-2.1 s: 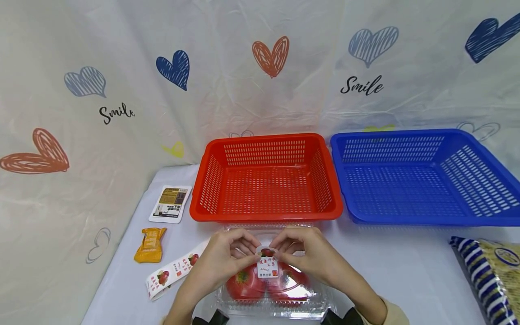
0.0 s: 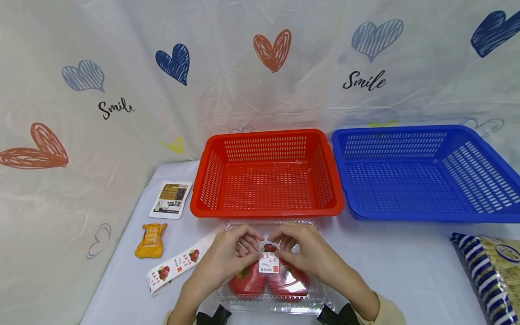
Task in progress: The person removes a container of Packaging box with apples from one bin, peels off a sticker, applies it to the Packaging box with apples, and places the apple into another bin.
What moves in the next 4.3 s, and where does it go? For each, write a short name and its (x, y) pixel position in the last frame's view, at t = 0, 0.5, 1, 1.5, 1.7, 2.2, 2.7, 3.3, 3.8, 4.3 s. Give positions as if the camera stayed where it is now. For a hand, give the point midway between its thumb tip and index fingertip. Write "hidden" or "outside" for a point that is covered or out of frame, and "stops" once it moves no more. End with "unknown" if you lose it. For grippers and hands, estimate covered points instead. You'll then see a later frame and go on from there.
left hand: (270, 250) (268, 248) (267, 250) (271, 255) (271, 256) (267, 271) (264, 279) (248, 249) (231, 237) (235, 242)
right hand: (279, 251) (281, 246) (282, 251) (280, 253) (280, 256) (282, 271) (285, 284) (312, 245) (327, 236) (325, 239)

